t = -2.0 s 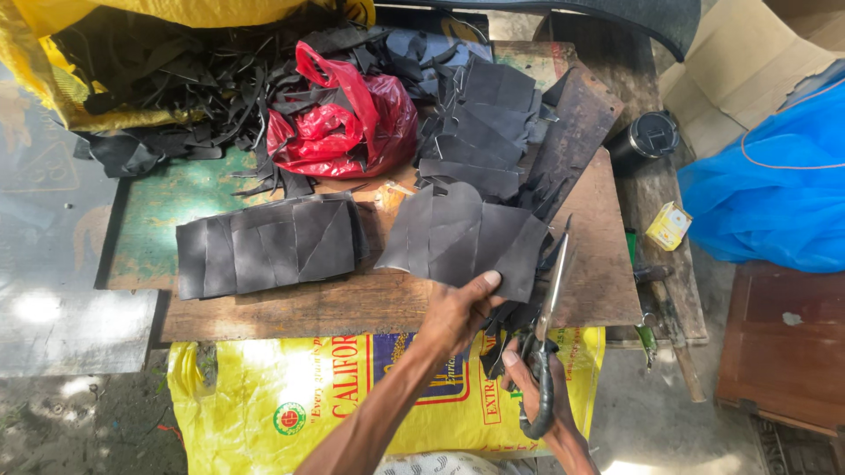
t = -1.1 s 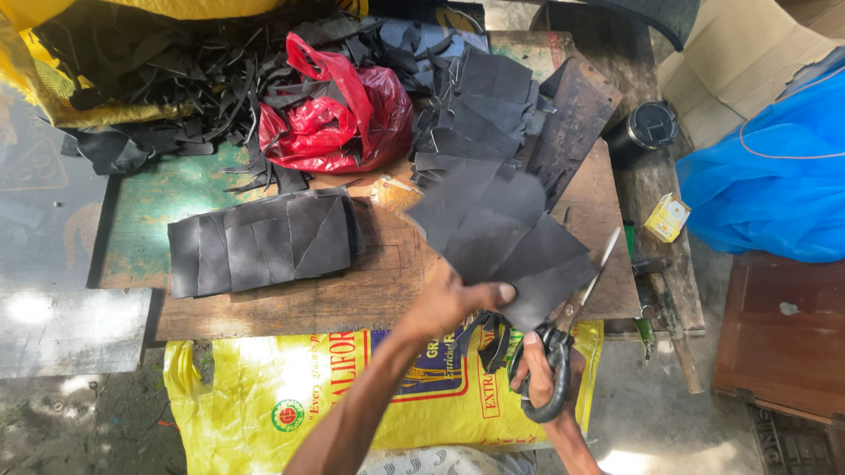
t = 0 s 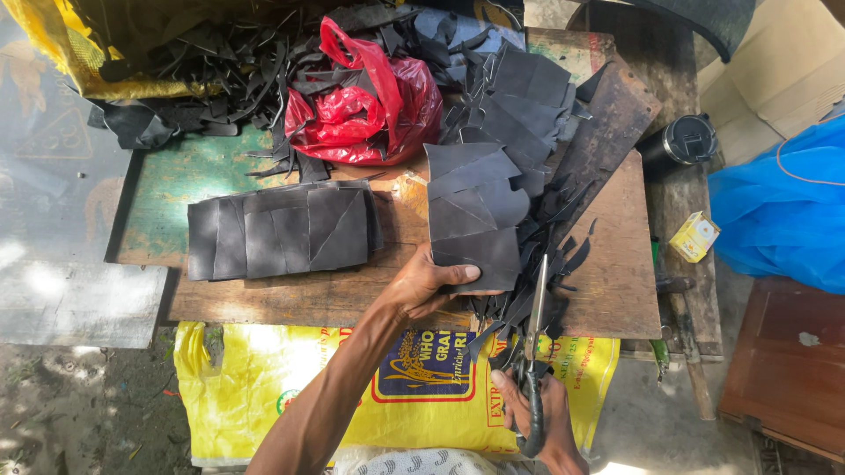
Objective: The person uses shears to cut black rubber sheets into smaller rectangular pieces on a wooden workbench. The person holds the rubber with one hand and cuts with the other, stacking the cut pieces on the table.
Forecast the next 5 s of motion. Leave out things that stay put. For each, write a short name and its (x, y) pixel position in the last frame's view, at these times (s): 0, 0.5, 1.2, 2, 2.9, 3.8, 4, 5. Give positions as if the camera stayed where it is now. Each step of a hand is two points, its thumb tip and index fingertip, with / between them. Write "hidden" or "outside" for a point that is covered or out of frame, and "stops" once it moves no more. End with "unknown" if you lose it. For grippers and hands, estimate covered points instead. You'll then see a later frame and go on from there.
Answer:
black patchwork rubber sheet: (474, 216) (482, 222) (481, 226) (482, 230) (482, 230) (483, 233) stops
left hand: (475, 272)/(483, 248) (483, 283)/(488, 257) (482, 286)/(489, 260) stops
right hand: (497, 375)/(502, 390) (492, 379)/(495, 381) (489, 379)/(496, 379) (490, 378)/(497, 382) (493, 377)/(501, 388) (508, 384)/(507, 394) (507, 386)/(506, 393) (509, 387)/(514, 404)

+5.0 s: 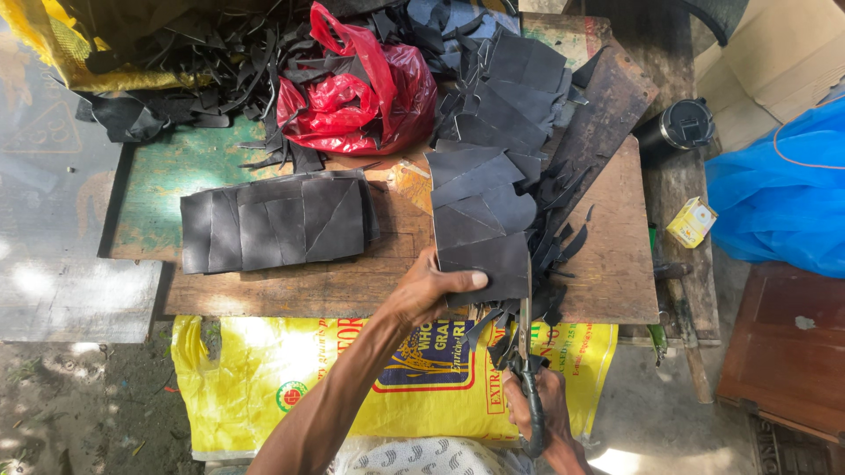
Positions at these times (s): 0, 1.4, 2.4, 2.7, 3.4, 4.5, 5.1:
black patchwork rubber sheet: (482, 224) (486, 235) (493, 243) (493, 244) (491, 247) (490, 248) (495, 254)
left hand: (483, 278)/(486, 253) (485, 280)/(486, 249) (486, 275)/(494, 245) (486, 277)/(495, 252) (487, 280)/(492, 254) (482, 271)/(493, 243) (489, 277)/(499, 239)
right hand: (507, 375)/(511, 391) (508, 369)/(506, 371) (504, 359)/(508, 368) (508, 358)/(506, 359) (509, 365)/(507, 372) (507, 368)/(507, 371) (504, 354)/(507, 364)

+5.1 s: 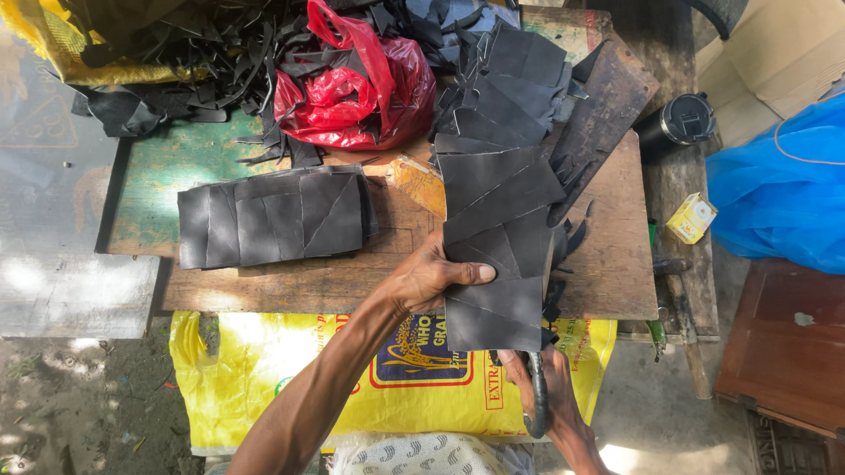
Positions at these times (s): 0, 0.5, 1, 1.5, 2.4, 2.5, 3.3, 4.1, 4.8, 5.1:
black patchwork rubber sheet: (495, 249) (496, 251) (498, 258) (490, 267) (497, 275) (497, 272) (496, 294) (492, 299) (494, 318) (495, 318)
left hand: (489, 273)/(499, 235) (490, 277)/(500, 242) (491, 281)/(499, 248) (484, 266)/(492, 244) (467, 268)/(488, 245) (448, 257)/(486, 241) (493, 280)/(498, 258) (489, 281)/(491, 260) stops
right hand: (504, 350)/(507, 361) (511, 361)/(513, 373) (512, 365)/(512, 383) (506, 367)/(508, 379) (513, 373)/(515, 385) (513, 370)/(515, 387) (504, 361)/(511, 351) (513, 375)/(510, 360) (530, 359)/(523, 355) (521, 357)/(522, 358)

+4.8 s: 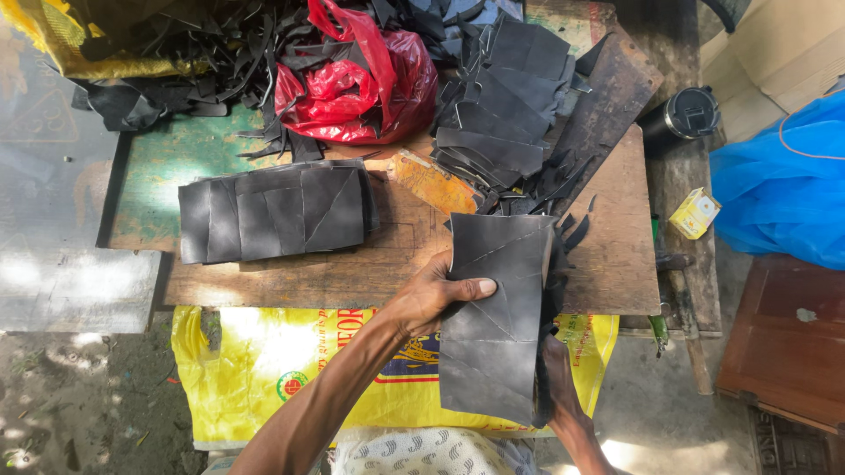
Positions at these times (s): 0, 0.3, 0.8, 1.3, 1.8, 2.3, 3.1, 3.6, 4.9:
large black-handled shears: (545, 330) (545, 331) (542, 331) (540, 337) (546, 319) (538, 305) (526, 313) (526, 321) (557, 313)
black patchwork rubber sheet: (495, 315) (496, 316) (492, 317) (490, 320) (484, 336) (279, 207) (285, 217) stops
black patchwork rubber sheet: (515, 83) (515, 83) (515, 83) (515, 83) (515, 83) (515, 83) (515, 83) (552, 88) (500, 195)
left hand: (489, 286)/(497, 264) (490, 284)/(498, 260) (487, 286)/(494, 260) (488, 291)/(496, 261) (486, 304)/(497, 277) (273, 236)/(282, 249) (468, 177)/(459, 147) (503, 135)/(512, 88) (519, 230)/(510, 214)
right hand: (531, 357)/(524, 352) (522, 355)/(523, 356) (544, 342)/(530, 372) (510, 360)/(507, 366) (519, 340)/(515, 352) (513, 335)/(513, 349) (504, 353)/(497, 345) (504, 342)/(505, 353) (521, 336)/(518, 330)

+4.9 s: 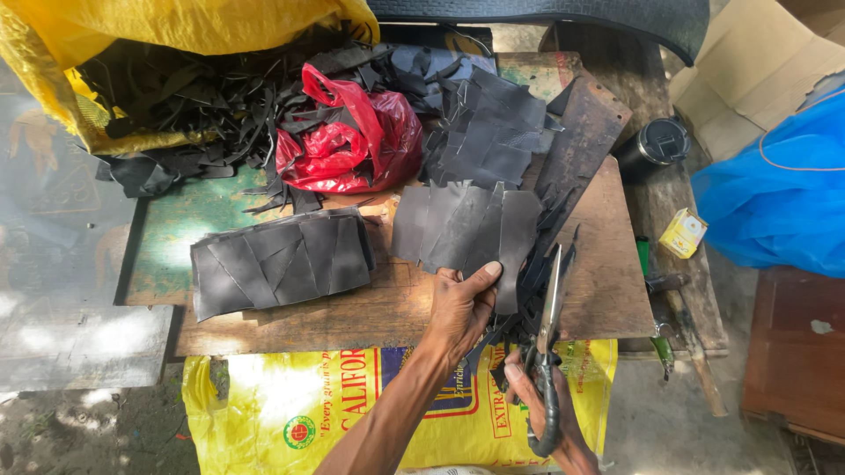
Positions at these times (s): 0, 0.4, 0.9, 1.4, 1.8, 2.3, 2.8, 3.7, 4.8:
large black-handled shears: (544, 343) (541, 341) (533, 344) (539, 347) (541, 347) (551, 335) (572, 343) (522, 355) (516, 353)
black patchwork rubber sheet: (466, 235) (469, 242) (470, 256) (472, 261) (475, 264) (481, 273) (526, 262) (446, 212) (454, 233)
left hand: (495, 265)/(486, 250) (502, 276)/(489, 261) (510, 286)/(508, 273) (517, 293)/(515, 285) (521, 296)/(517, 283) (516, 313)/(515, 307) (530, 314)/(529, 284) (453, 258)/(457, 252) (486, 287)/(487, 281)
right hand: (510, 369)/(509, 363) (507, 364)/(505, 363) (509, 366)/(512, 375) (520, 357)/(520, 362) (517, 362)/(515, 377) (523, 359)/(520, 364) (538, 358)/(530, 380) (489, 385)/(498, 396) (495, 379)/(496, 386)

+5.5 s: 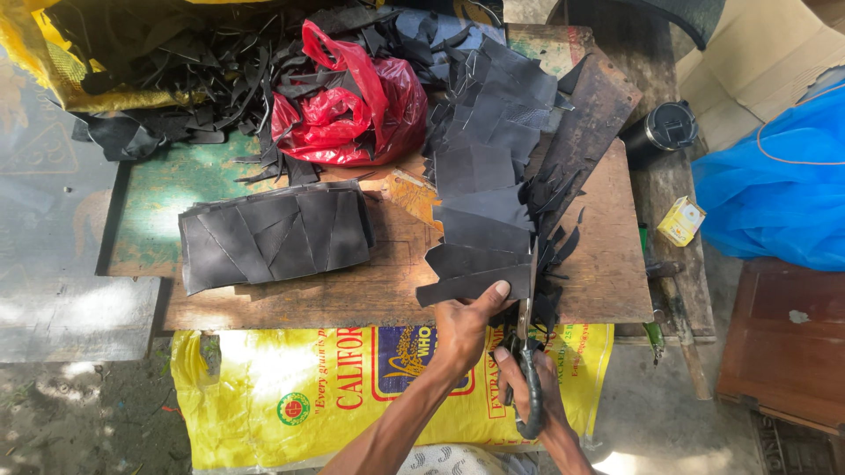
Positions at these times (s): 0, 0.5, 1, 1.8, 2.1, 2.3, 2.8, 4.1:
large black-handled shears: (524, 330) (552, 329) (562, 298) (529, 340) (527, 344) (528, 346) (533, 343) (594, 311)
black patchwork rubber sheet: (481, 223) (463, 229) (488, 263) (484, 254) (482, 258) (481, 259) (485, 277) (481, 302)
left hand: (502, 285)/(501, 278) (439, 286)/(438, 285) (442, 263)/(470, 263) (470, 277)/(478, 266) (469, 280)/(478, 266) (467, 281)/(476, 264) (471, 299)/(480, 273) (458, 319)/(486, 291)
right hand: (499, 353)/(504, 381) (522, 349)/(513, 364) (522, 330)/(530, 344) (498, 363)/(499, 365) (505, 372)/(500, 375) (505, 371)/(503, 382) (504, 367)/(505, 381) (564, 332)/(549, 341)

